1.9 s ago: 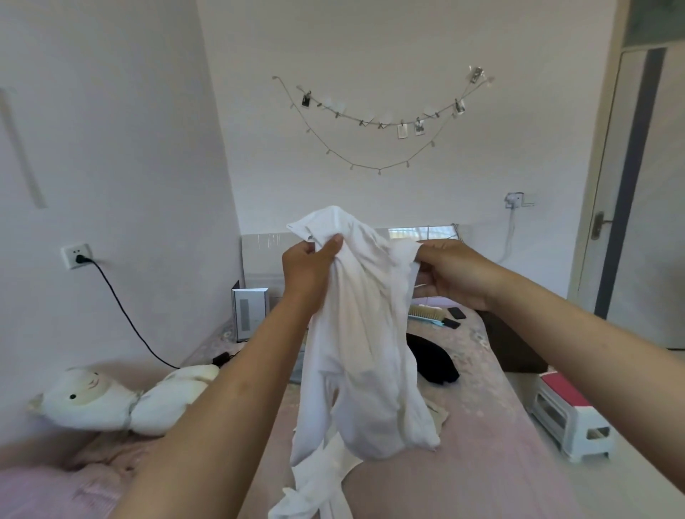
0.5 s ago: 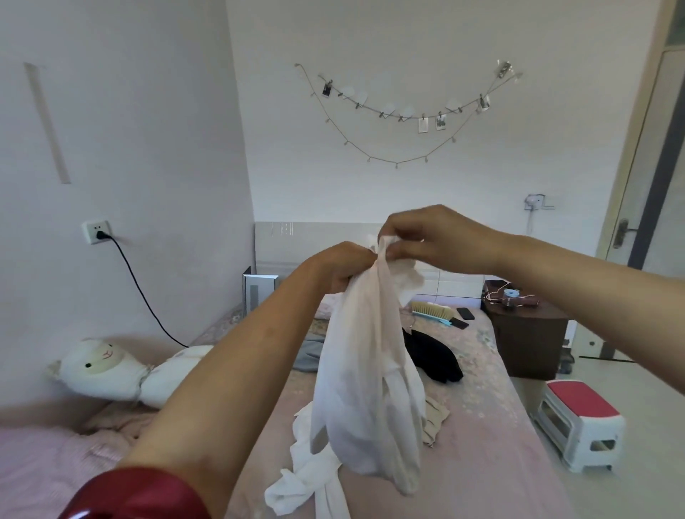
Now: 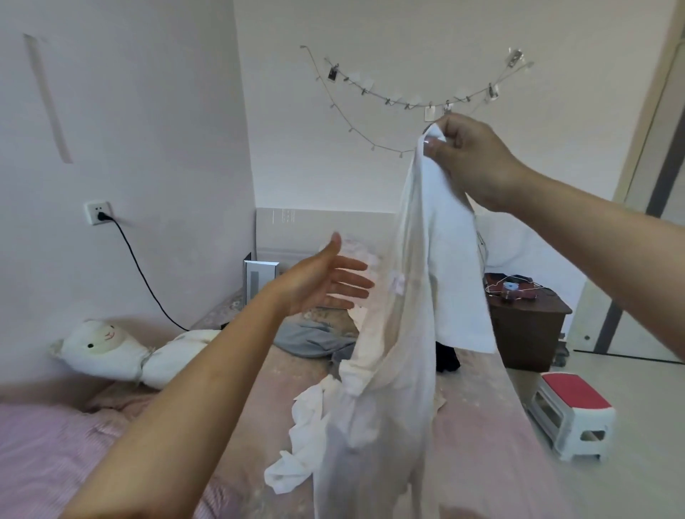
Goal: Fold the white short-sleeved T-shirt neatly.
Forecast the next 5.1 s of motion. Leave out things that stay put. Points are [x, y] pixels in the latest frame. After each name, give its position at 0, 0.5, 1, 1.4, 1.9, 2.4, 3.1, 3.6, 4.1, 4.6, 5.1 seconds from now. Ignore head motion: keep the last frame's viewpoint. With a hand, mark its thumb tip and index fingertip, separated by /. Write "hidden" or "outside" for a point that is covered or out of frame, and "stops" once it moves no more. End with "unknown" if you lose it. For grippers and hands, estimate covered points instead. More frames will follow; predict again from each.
white V-neck T-shirt: [407, 332] [427, 310] [425, 331] [428, 355] [397, 357] [374, 342] [390, 338] [393, 311] [378, 319] [366, 377] [368, 425]
left hand: [332, 238]/[362, 276] [357, 329]/[354, 321] [314, 260]/[315, 258] [301, 231]/[302, 230] [293, 203]/[288, 194] [288, 152]/[295, 159] [279, 181]/[265, 145] [276, 136]/[269, 146] [277, 162]/[260, 174] [263, 236]/[247, 223] [238, 295]/[221, 281]
right hand: [419, 143]/[425, 145] [453, 121]/[461, 125] [524, 165]/[528, 172] [527, 189]/[527, 198] [511, 242]/[526, 231] [501, 233]/[494, 228] [534, 170]/[523, 186] [539, 139]/[534, 154] [528, 168]/[524, 184] [495, 244]/[503, 245] [546, 282]/[552, 291]

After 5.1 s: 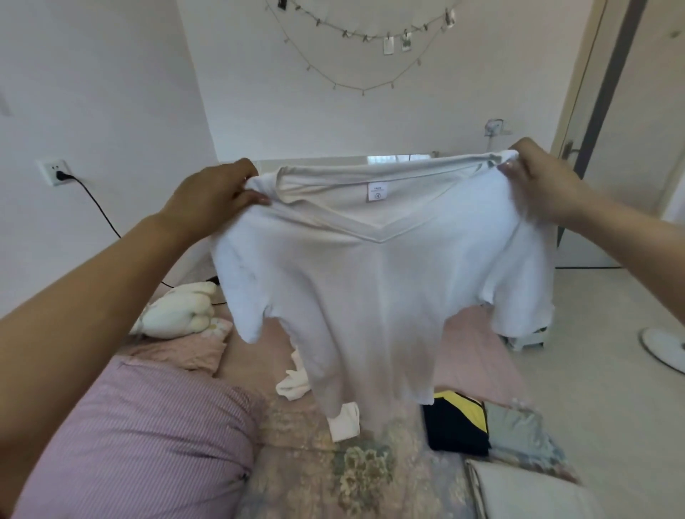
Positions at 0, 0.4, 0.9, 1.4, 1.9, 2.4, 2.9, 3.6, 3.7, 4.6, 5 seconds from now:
white V-neck T-shirt: [377, 284] [406, 365] [368, 448] [347, 428] [348, 424] [346, 420] [348, 421] stops
left hand: [262, 198]/[245, 189] [264, 245]/[244, 257] [280, 337]/[272, 343] [298, 368]/[294, 371] [312, 362]/[304, 365] [294, 387]/[289, 389] [294, 401]/[279, 405] [306, 394]/[305, 386] [306, 394]/[299, 387] [283, 406]/[288, 397] [268, 390]/[257, 392]
right hand: [499, 159]/[503, 169] [512, 218]/[522, 221] [429, 314]/[438, 317] [387, 357]/[398, 363] [378, 352]/[387, 353] [390, 377]/[394, 377] [389, 387]/[393, 385] [421, 382]/[428, 381] [425, 386]/[431, 384] [423, 378]/[431, 374] [422, 384]/[434, 378]

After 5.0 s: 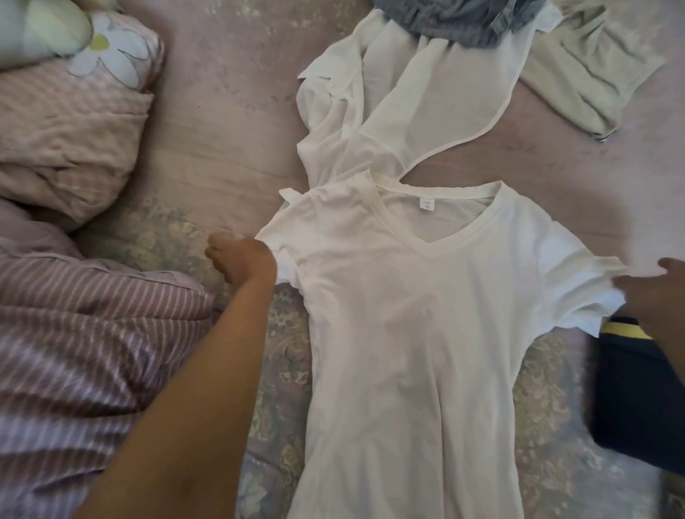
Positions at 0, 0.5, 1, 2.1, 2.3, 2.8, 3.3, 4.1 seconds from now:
white V-neck T-shirt: [415, 353] [412, 350] [416, 359] [408, 388] [409, 393] stops
left hand: [237, 244]/[216, 240] [269, 285]/[248, 285] [368, 392]/[367, 354] outside/[320, 514] outside outside/[265, 510] outside/[299, 511] outside
right hand: [612, 283]/[648, 270] [632, 307]/[650, 275] [472, 382]/[482, 359] outside outside outside outside outside

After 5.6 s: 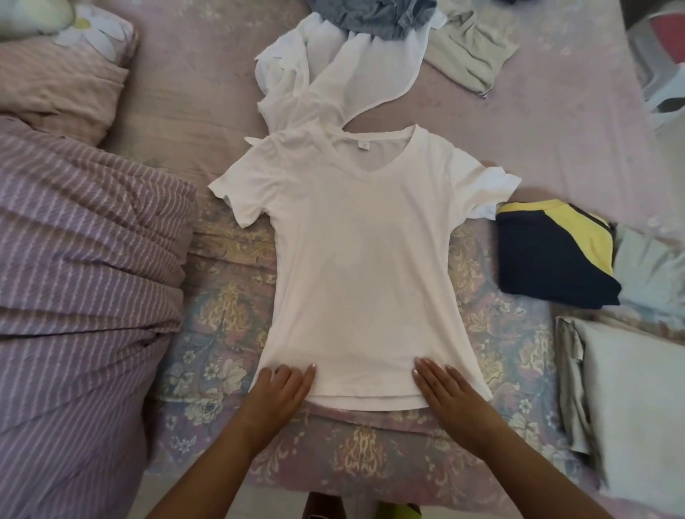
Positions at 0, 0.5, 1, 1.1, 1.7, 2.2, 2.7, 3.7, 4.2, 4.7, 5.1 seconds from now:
white V-neck T-shirt: [364, 268] [363, 271] [357, 271] [355, 267] [360, 246] [355, 261] [349, 265] [349, 261] [349, 263] [349, 259] [334, 254]
left hand: [277, 406]/[305, 370] [285, 414]/[307, 375] [403, 265]/[401, 236] [401, 267]/[400, 235] [403, 258]/[401, 230] [443, 323]/[454, 343] [371, 372]/[368, 369] [397, 352]/[390, 361] [389, 365]/[388, 377] [296, 307]/[267, 322] [286, 328]/[276, 338]
right hand: [438, 407]/[423, 376] [444, 417]/[430, 389] [488, 197]/[494, 186] [500, 173]/[511, 174] [430, 141]/[433, 150] [425, 166]/[422, 151] [425, 152]/[428, 152] [396, 160]/[399, 157] [420, 151]/[427, 143] [319, 195]/[308, 176] [234, 221]/[243, 184]

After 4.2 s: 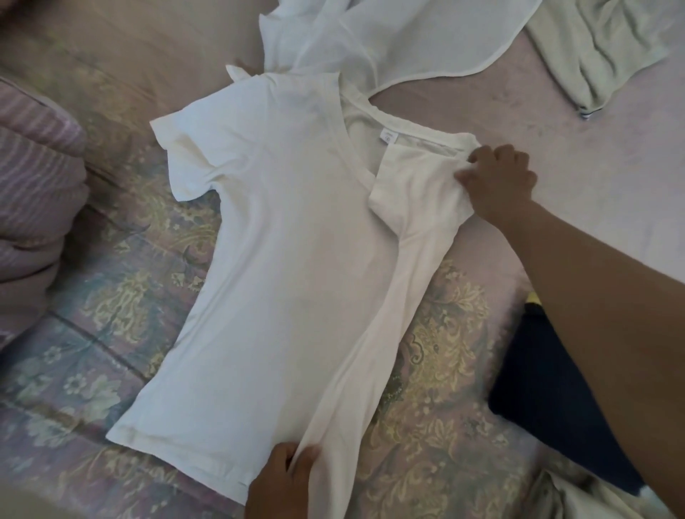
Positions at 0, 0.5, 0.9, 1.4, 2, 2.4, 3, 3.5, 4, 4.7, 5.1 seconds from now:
white V-neck T-shirt: [307, 294] [303, 298] [289, 280] [304, 270] [328, 286] [331, 287] [327, 292] [331, 299] [324, 311] [284, 452] [301, 401]
left hand: [309, 442]/[301, 458] [197, 353]/[168, 342] [190, 361]/[183, 357] [204, 369]/[203, 334] [166, 405]/[199, 389] [182, 419]/[210, 390] [243, 440]/[239, 386] [191, 458]/[207, 447] [178, 439]/[218, 424] outside [224, 359]/[230, 346]
right hand: [463, 168]/[479, 158] [299, 188]/[294, 153] [176, 184]/[205, 133] [277, 111]/[272, 117] [386, 148]/[400, 155] [373, 147]/[387, 141] [336, 233]/[348, 191] [316, 517]/[325, 454] [340, 510]/[318, 455] outside [388, 421]/[378, 421]

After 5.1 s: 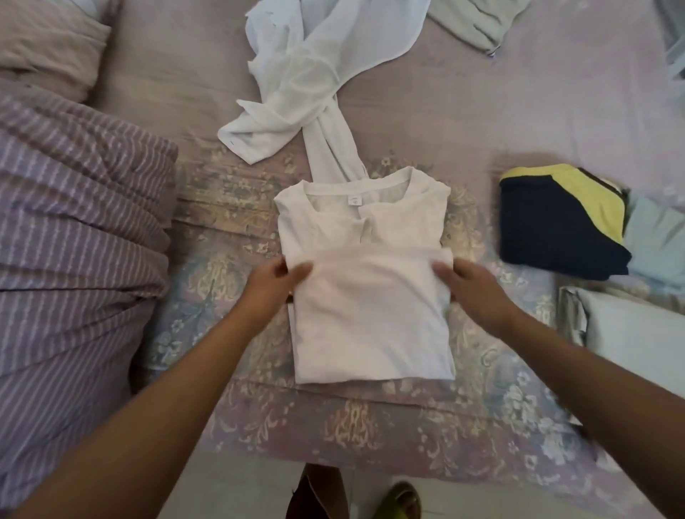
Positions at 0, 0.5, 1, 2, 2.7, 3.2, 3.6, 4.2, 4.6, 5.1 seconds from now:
white V-neck T-shirt: [367, 289] [363, 255] [365, 259] [362, 254] [361, 214] [363, 216] [361, 212] [362, 204] [363, 211] [364, 213]
left hand: [305, 274]/[304, 272] [287, 207]/[288, 218] [291, 204]/[296, 218] [340, 326]/[343, 283] [269, 194]/[287, 205] [276, 200]/[278, 213] [277, 190]/[275, 211] [322, 193]/[307, 173] [351, 237]/[342, 205] [314, 211]/[294, 209]
right hand: [432, 273]/[426, 283] [422, 200]/[421, 210] [413, 190]/[411, 216] [383, 287]/[376, 259] [421, 187]/[414, 199] [440, 183]/[434, 197] [430, 176]/[434, 193] [395, 182]/[406, 164] [362, 225]/[370, 201] [385, 242]/[388, 222]

